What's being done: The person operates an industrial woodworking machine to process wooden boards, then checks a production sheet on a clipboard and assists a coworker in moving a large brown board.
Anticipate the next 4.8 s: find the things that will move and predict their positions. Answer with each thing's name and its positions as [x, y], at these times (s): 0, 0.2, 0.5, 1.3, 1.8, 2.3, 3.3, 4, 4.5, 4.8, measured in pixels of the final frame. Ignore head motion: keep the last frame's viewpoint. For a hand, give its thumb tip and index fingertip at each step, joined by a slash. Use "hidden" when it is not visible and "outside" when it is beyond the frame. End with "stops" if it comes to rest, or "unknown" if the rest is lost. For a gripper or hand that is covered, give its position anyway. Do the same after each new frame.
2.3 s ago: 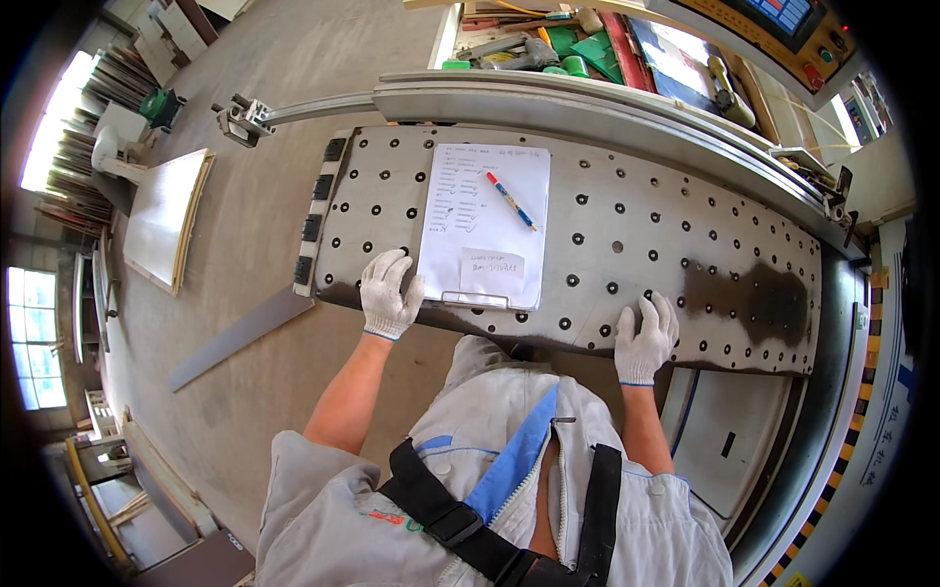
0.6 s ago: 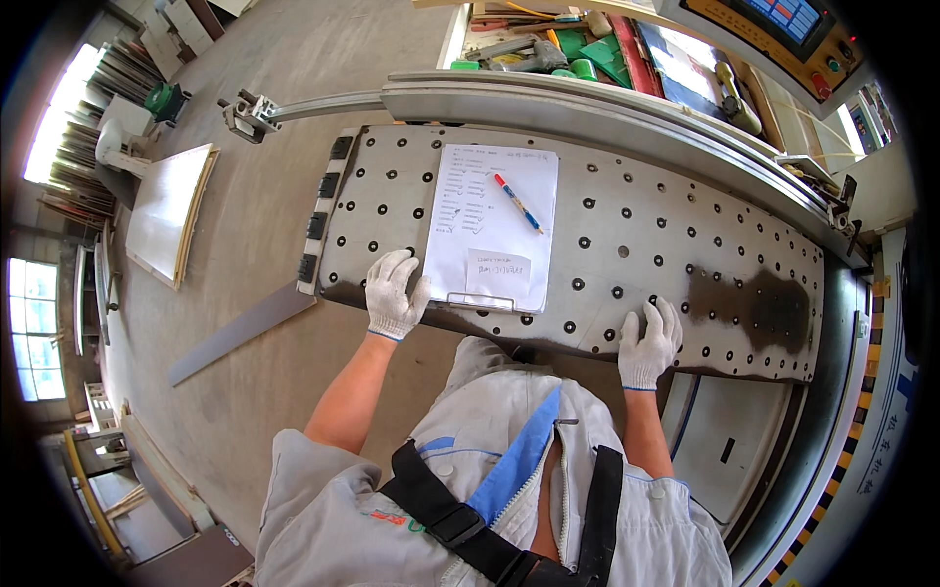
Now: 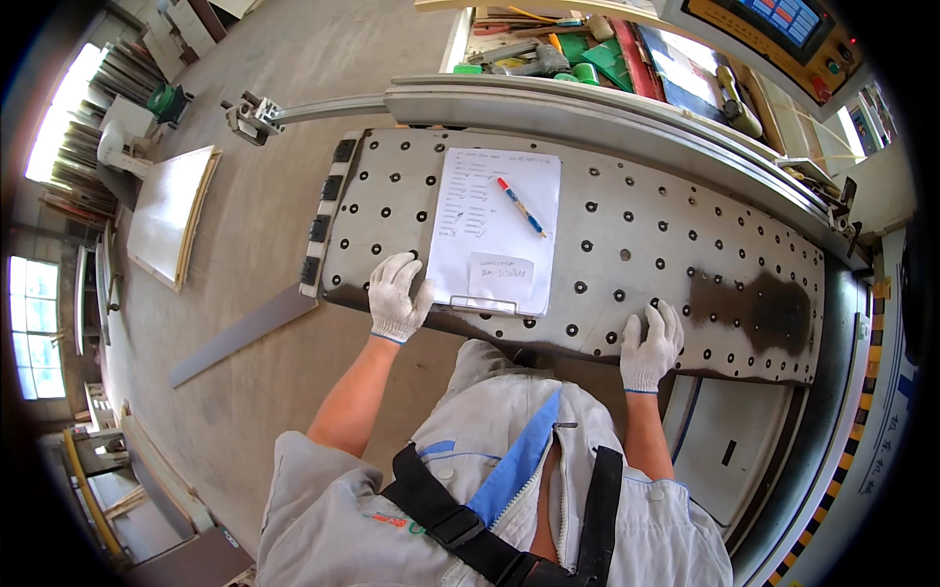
left hand: [430, 282]/[418, 263] [429, 281]/[417, 263] [429, 281]/[418, 263] [423, 279]/[412, 257] [492, 299]/[521, 286] [426, 429]/[452, 444] [248, 554]/[252, 563] [292, 557]/[297, 556] [234, 578]/[239, 579] [220, 580]/[225, 581]
right hand: [637, 320]/[650, 308] [637, 319]/[651, 307] [636, 318]/[651, 307] [640, 319]/[650, 313] [568, 404]/[581, 409] [352, 471]/[355, 471] [225, 419]/[229, 414] [195, 507]/[196, 505] [206, 518]/[208, 514] [191, 534]/[192, 530]

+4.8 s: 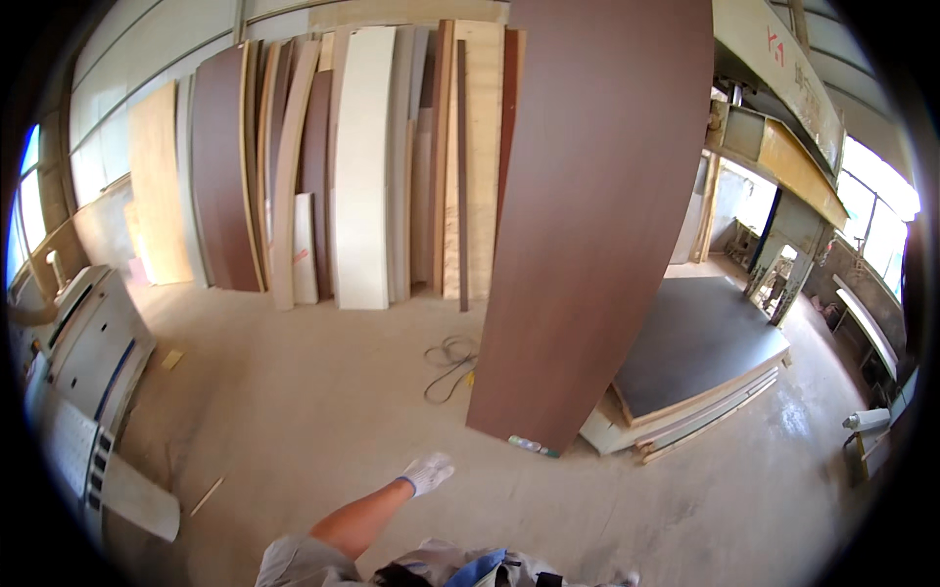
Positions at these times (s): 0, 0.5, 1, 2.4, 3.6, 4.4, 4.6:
large brown notched board: [590, 205] [609, 162] [591, 150] [548, 204] hidden hidden hidden
left hand: [451, 470]/[446, 460] [494, 254]/[479, 249] [497, 219]/[488, 220] [500, 340]/[488, 345] outside unknown
right hand: [594, 522]/[596, 524] [664, 278]/[675, 286] [666, 279]/[655, 285] [661, 322]/[657, 317] [204, 386]/[225, 386] unknown

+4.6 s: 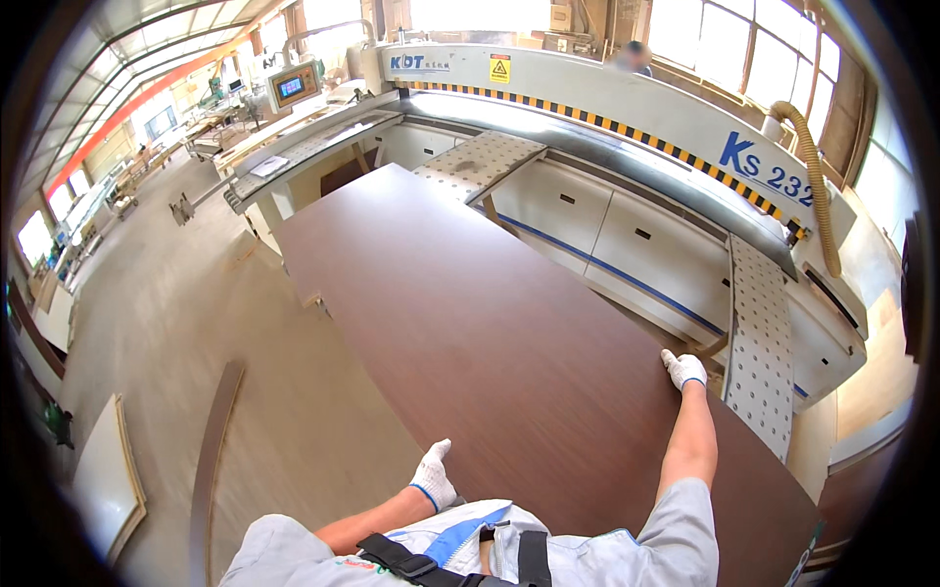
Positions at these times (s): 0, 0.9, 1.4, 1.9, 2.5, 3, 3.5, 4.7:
large brown notched board: [507, 352] [544, 199] [556, 184] [567, 174] [557, 161] [543, 149] [556, 158] [593, 172]
left hand: [449, 441]/[463, 450] [520, 244]/[523, 249] [519, 219]/[520, 227] [530, 208]/[529, 218] [516, 175]/[517, 181] [542, 213]/[542, 222] [498, 201]/[488, 180] [488, 193]/[483, 175]
right hand: [664, 353]/[673, 372] [645, 207]/[657, 219] [625, 213]/[639, 212] [693, 327]/[682, 345] [667, 254]/[659, 265] [586, 209]/[587, 213] [619, 212]/[636, 207] [606, 221]/[615, 203]

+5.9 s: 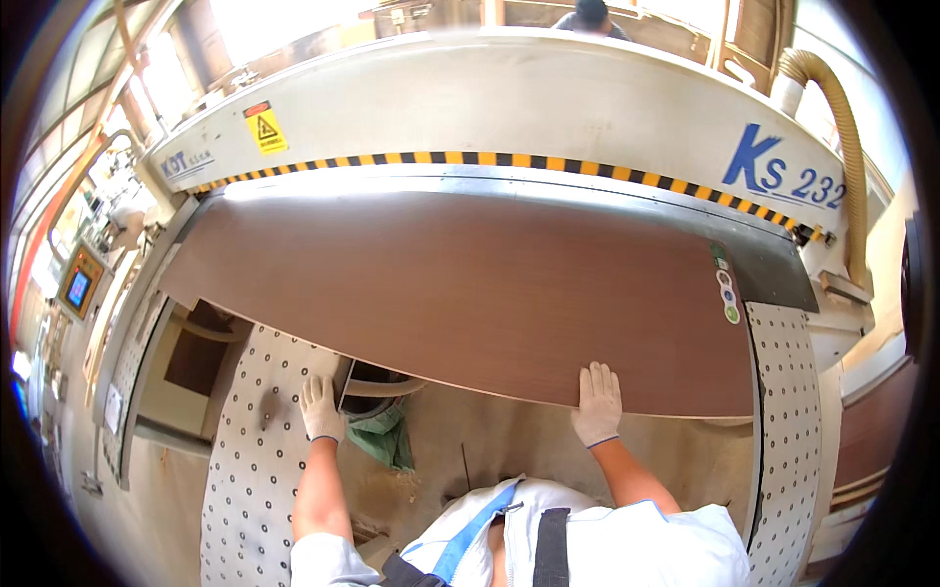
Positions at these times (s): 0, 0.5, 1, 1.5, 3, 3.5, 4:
large brown notched board: [448, 293] [447, 291] [449, 293] [450, 292] [280, 248] stops
left hand: [336, 411]/[325, 377] [337, 413]/[323, 378] [333, 412]/[321, 378] [335, 414]/[323, 379] outside/[426, 573] outside outside
right hand: [580, 405]/[586, 369] [578, 406]/[584, 372] [579, 406]/[582, 374] [578, 406]/[581, 375] [531, 433]/[541, 402] outside/[278, 573] outside/[237, 584]

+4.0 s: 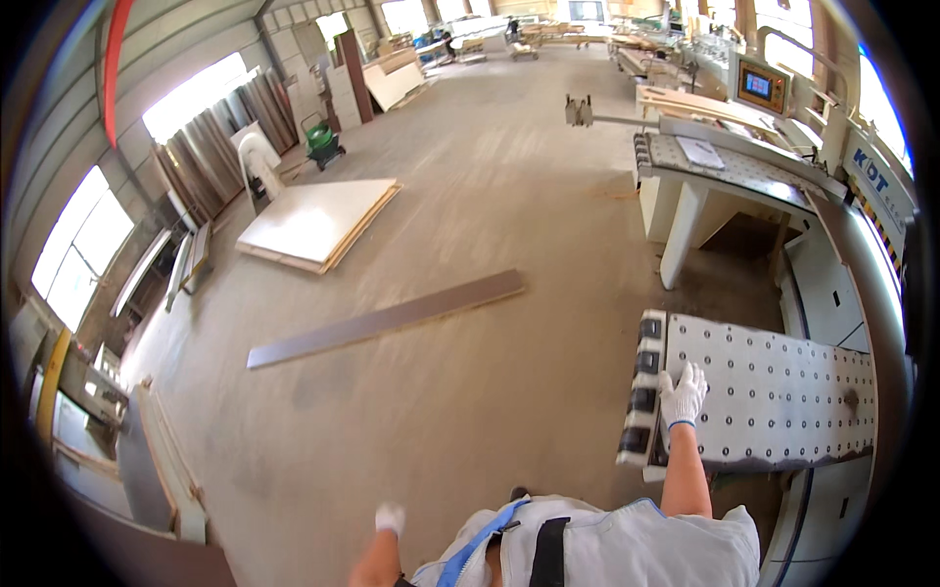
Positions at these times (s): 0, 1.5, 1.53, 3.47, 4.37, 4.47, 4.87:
large brown notched board: [886, 330] [886, 330] [886, 330] [879, 315] stops
left hand: [405, 510]/[402, 507] [620, 259]/[617, 260] [634, 255]/[630, 256] [809, 203]/[802, 191] stops
right hand: [670, 375]/[696, 364] [794, 359]/[800, 386] [799, 361]/[803, 388] [863, 381]/[854, 386] [868, 372]/[859, 378] stops

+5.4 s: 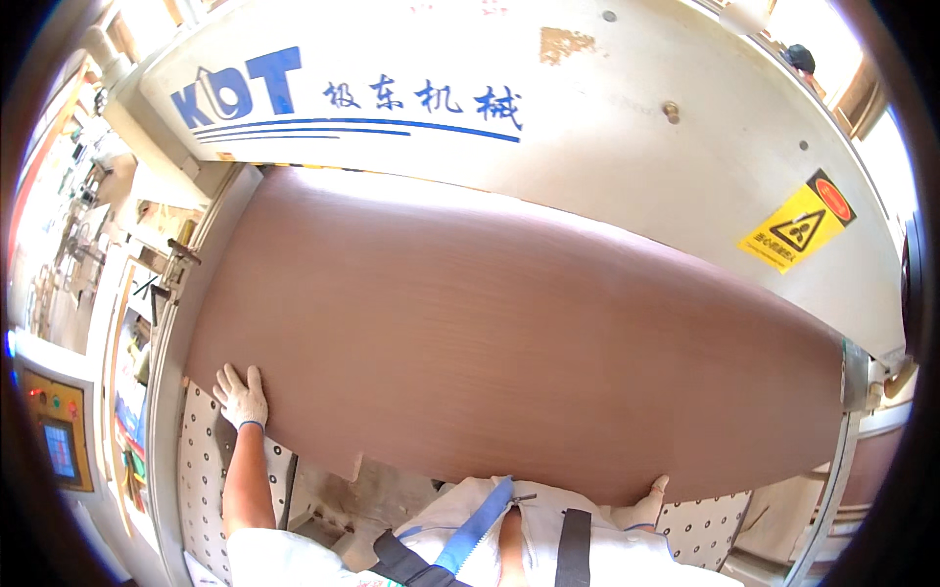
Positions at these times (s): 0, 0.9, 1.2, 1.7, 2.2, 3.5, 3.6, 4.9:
large brown notched board: [551, 352] [508, 355] [489, 356] [468, 366] [497, 374] [506, 374] [508, 373] [462, 344]

